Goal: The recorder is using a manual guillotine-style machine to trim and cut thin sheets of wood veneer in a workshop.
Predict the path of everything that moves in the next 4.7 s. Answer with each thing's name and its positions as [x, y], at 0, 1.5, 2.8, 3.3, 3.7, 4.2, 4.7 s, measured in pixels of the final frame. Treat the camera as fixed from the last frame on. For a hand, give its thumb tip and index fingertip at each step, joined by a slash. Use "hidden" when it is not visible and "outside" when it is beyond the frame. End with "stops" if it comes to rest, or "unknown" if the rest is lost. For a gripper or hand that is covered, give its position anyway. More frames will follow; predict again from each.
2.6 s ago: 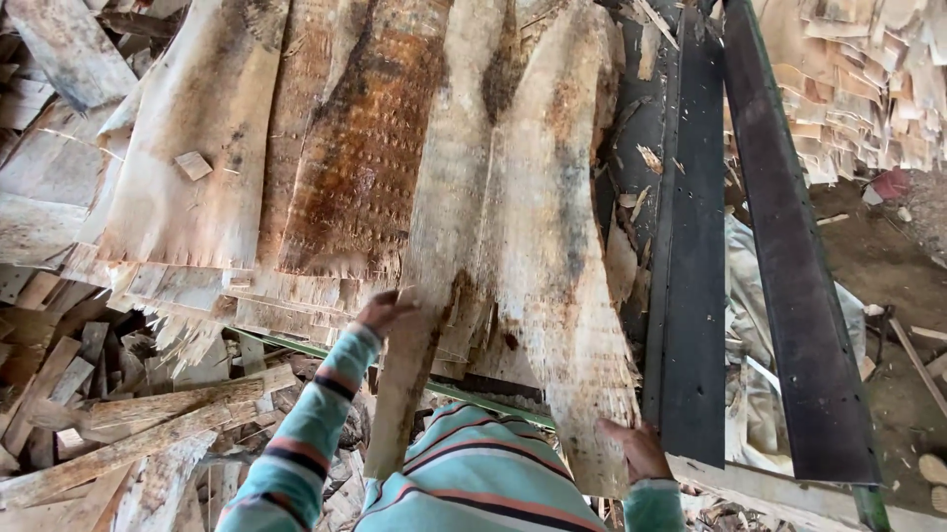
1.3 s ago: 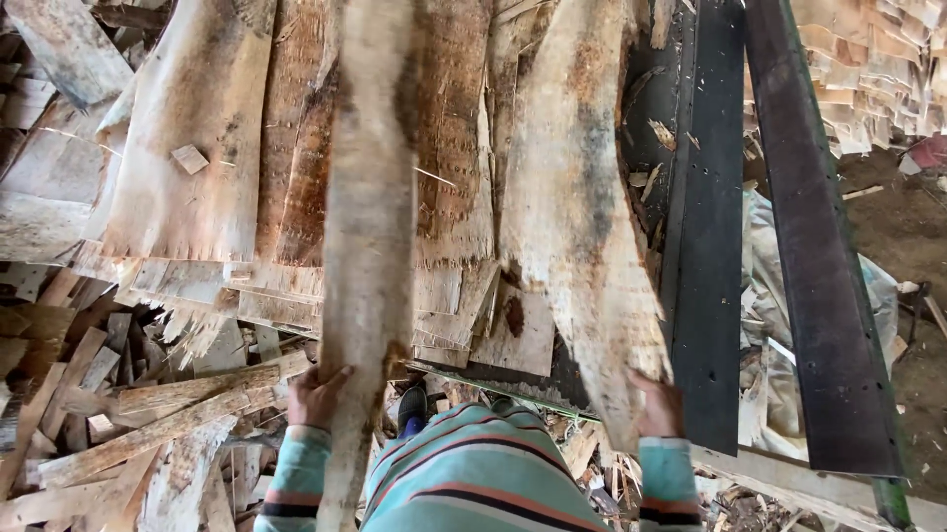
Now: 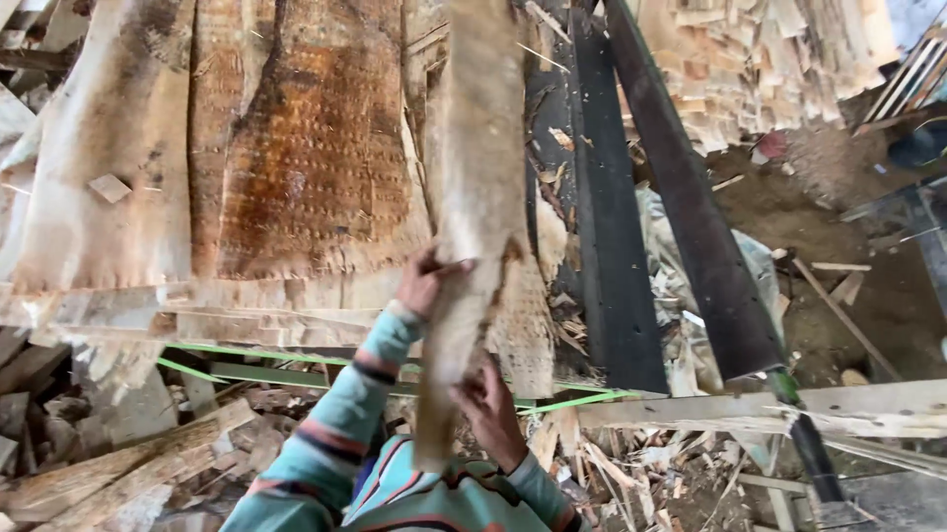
narrow veneer strip: [479, 199] [592, 223] [608, 204] [604, 204] [588, 204] [592, 214] [630, 218]
green guillotine blade arm with handle: [698, 207] [682, 179] [695, 200] [680, 205] [657, 210] [714, 207] [706, 199]
left hand: [454, 270]/[461, 252] [575, 378]/[561, 352] [589, 337]/[577, 319] [589, 338]/[574, 316] [578, 344]/[567, 323] [566, 343]/[552, 337] [601, 347]/[580, 338]
right hand: [452, 394]/[468, 351] [803, 397]/[760, 373] [764, 405]/[758, 392] [721, 404]/[716, 395] [697, 408]/[695, 399] [775, 410]/[740, 387] [655, 393]/[647, 363]

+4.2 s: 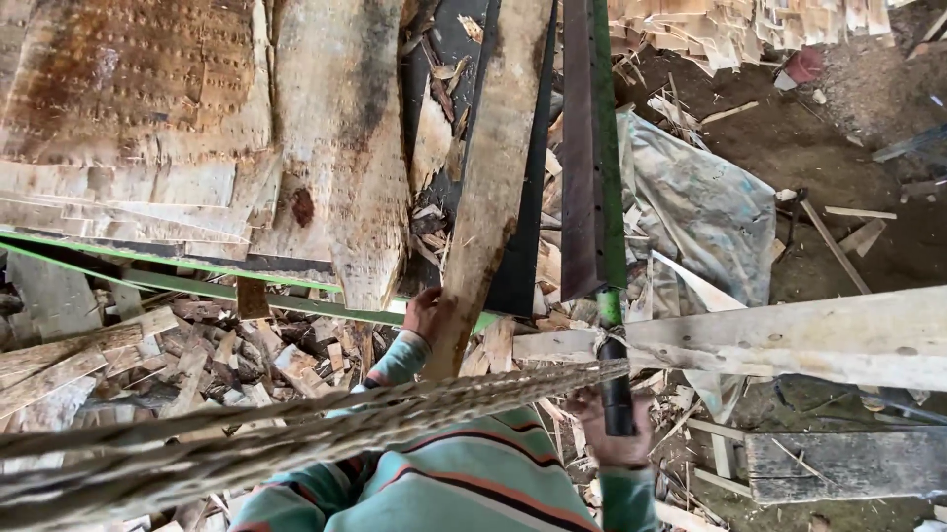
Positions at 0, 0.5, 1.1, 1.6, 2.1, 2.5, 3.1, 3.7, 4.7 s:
narrow veneer strip: [494, 155] [499, 159] [504, 139] [509, 140] [508, 145] [508, 142] [507, 143] [498, 148] [487, 153]
green guillotine blade arm with handle: [592, 148] [585, 137] [585, 137] [585, 137] [585, 134] [583, 126] [574, 134] [560, 139] [603, 163]
left hand: [452, 296]/[445, 288] [468, 301]/[454, 291] [506, 253]/[507, 231] [496, 271]/[497, 254] [495, 302]/[491, 279] [497, 286]/[491, 261] [501, 274]/[491, 251] [494, 264]/[482, 252] [490, 279]/[480, 263]
right hand: [601, 384]/[582, 355] [493, 354]/[497, 321] [492, 371]/[499, 363] [492, 386]/[500, 367] [646, 368]/[607, 341] [622, 366]/[608, 344] [581, 369]/[593, 355] [571, 370]/[586, 360] [581, 360]/[587, 347]

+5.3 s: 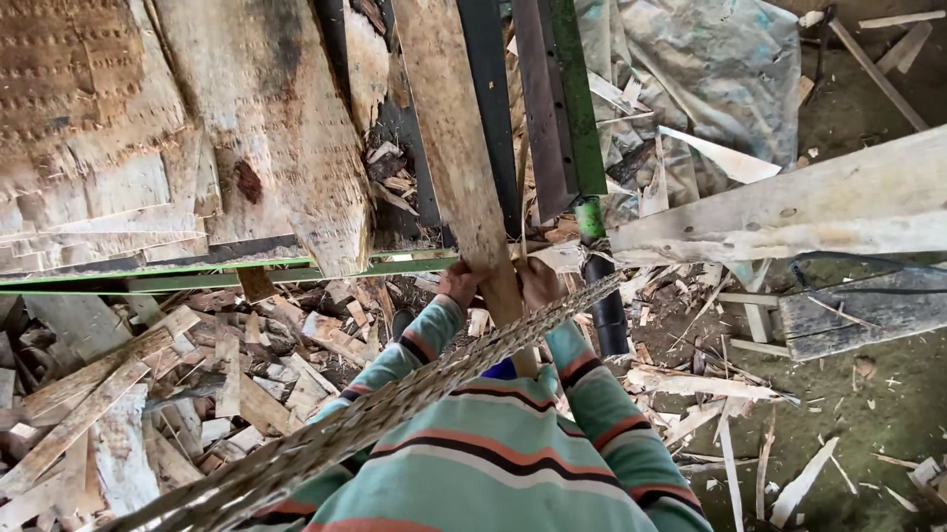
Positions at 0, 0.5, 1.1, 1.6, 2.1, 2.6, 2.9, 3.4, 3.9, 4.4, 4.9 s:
narrow veneer strip: [453, 126] [441, 130] [437, 84] [401, 129] [220, 97] [246, 163] [282, 177] [287, 182] [239, 184] [375, 105] [323, 210]
green guillotine blade arm with handle: [556, 89] [556, 89] [556, 89] [556, 89] [556, 89] [538, 46] [551, 69] [599, 64] [528, 72] [535, 48] [517, 38]
thin veneer offcut sliver: [522, 192] [621, 361] hidden hidden hidden hidden hidden hidden hidden hidden hidden
left hand: [487, 268]/[486, 259] [470, 250]/[467, 247] [464, 249]/[477, 237] [364, 123]/[399, 119] [261, 130]/[253, 101] [367, 168]/[351, 169] [397, 169]/[385, 179] [403, 159]/[393, 170] [395, 171]/[388, 180] [361, 233]/[362, 223] [351, 285]/[367, 288]
right hand: [519, 261]/[511, 267] [621, 390]/[630, 398] [513, 343]/[525, 336] [525, 348]/[529, 316] [615, 298]/[599, 286] [601, 305]/[603, 269] [596, 299]/[596, 278] [645, 283]/[648, 259] [561, 296]/[572, 281] [590, 315]/[599, 286] [606, 312]/[608, 305]

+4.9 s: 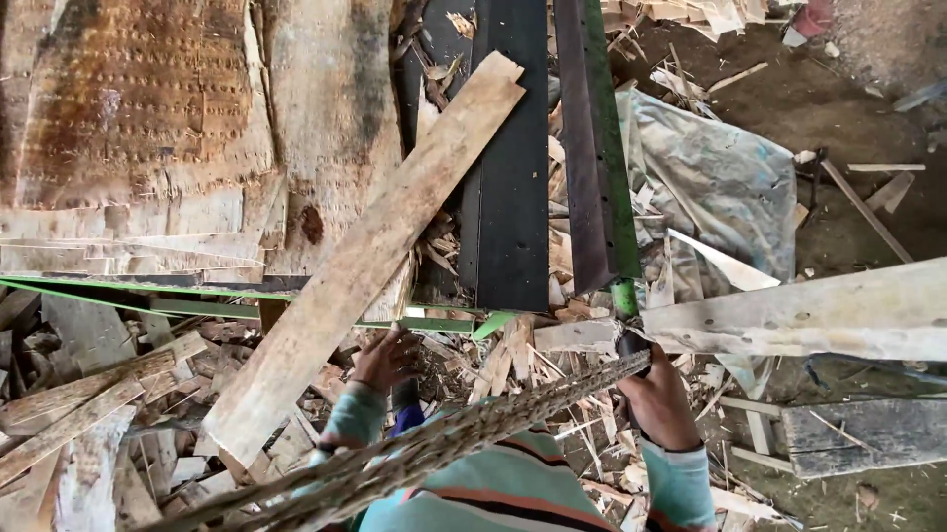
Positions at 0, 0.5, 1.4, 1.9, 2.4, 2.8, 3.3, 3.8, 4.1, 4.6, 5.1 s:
narrow veneer strip: [370, 251] [286, 269] [301, 186] [317, 195] [300, 213] [284, 231] [335, 321] [179, 298] outside hidden hidden
green guillotine blade arm with handle: [595, 140] [605, 137] [604, 187] [641, 175] [591, 179] [630, 159] [565, 115] stops
left hand: [385, 323]/[395, 329] [244, 326]/[231, 323] [235, 179]/[221, 176] [262, 189]/[242, 187] [259, 212]/[257, 213] [241, 233]/[244, 230] [273, 302]/[269, 297] [105, 313]/[97, 302] outside [311, 341]/[325, 333] [353, 304]/[357, 300]
right hand: [628, 380]/[631, 373] [635, 382]/[638, 372] [622, 377]/[634, 361] [687, 376]/[694, 342] [601, 375]/[613, 365] [660, 372]/[648, 361] [555, 398]/[546, 392] [462, 370]/[455, 353] [119, 419]/[115, 377] [351, 380]/[351, 373] [399, 396]/[397, 392]

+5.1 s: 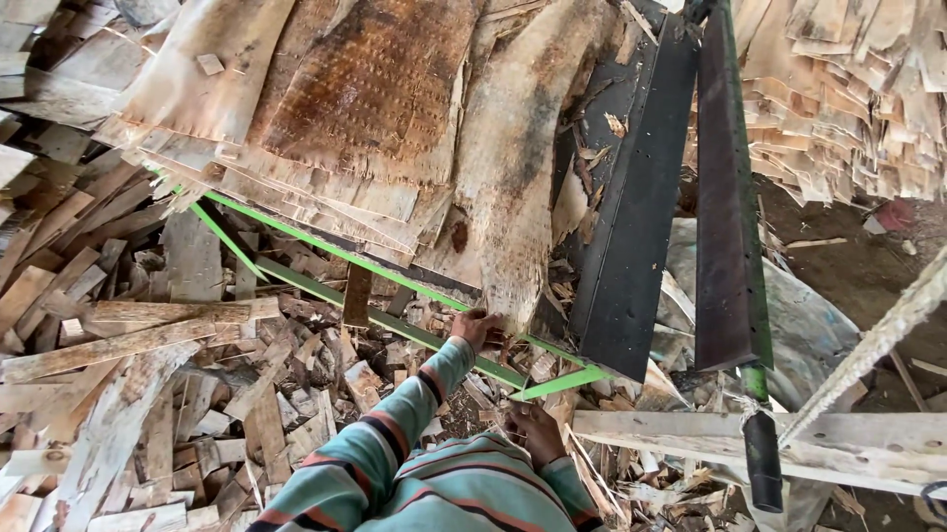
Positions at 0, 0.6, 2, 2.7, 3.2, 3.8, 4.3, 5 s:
wide stained veneer piece: [518, 148] [529, 205] [657, 202] [626, 253] [624, 224] [615, 208] [629, 203] [622, 211]
green guillotine blade arm with handle: [728, 199] [728, 199] [728, 199] [728, 199] [754, 220] [759, 227] [765, 223] [788, 243]
left hand: [498, 313]/[493, 310] [519, 406]/[518, 407] [590, 314]/[621, 327] [551, 352]/[551, 347] [554, 342]/[554, 336] [558, 311]/[561, 301] [569, 314]/[573, 305] [571, 308]/[574, 299]
right hand: [514, 411]/[509, 407] [576, 376]/[553, 366] [610, 395]/[632, 356] [664, 444]/[657, 434] [824, 451]/[775, 426] [757, 454]/[760, 451] [757, 435]/[768, 412] [790, 430]/[804, 394]

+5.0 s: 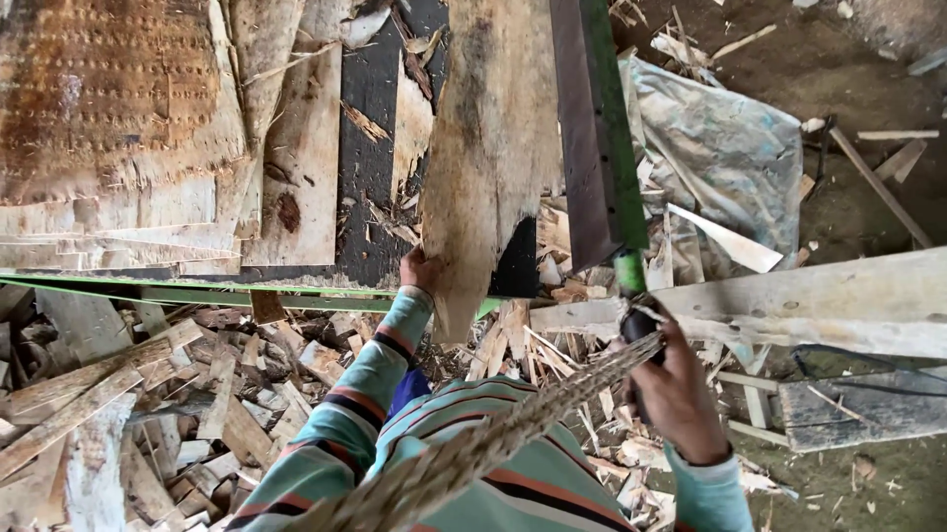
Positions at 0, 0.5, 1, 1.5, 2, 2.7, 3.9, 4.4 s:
wide stained veneer piece: [485, 118] [477, 121] [457, 142] [450, 159] [470, 130] [471, 138] [470, 152] [496, 136]
green guillotine blade arm with handle: [595, 126] [559, 124] [578, 96] [579, 87] [579, 87] [579, 87] [579, 87] [587, 92]
left hand: [438, 256]/[441, 246] [436, 259]/[440, 250] [395, 314]/[395, 302] [386, 320]/[387, 306] [446, 308]/[454, 279] [448, 213]/[450, 206] [443, 243]/[444, 221] [472, 234]/[472, 210]
right hand: [614, 350]/[623, 307] [557, 359]/[571, 346] [610, 349]/[605, 332] [479, 296]/[477, 285] [477, 226]/[491, 204] [457, 320]/[469, 284] [594, 347]/[580, 331] [645, 341]/[618, 317]

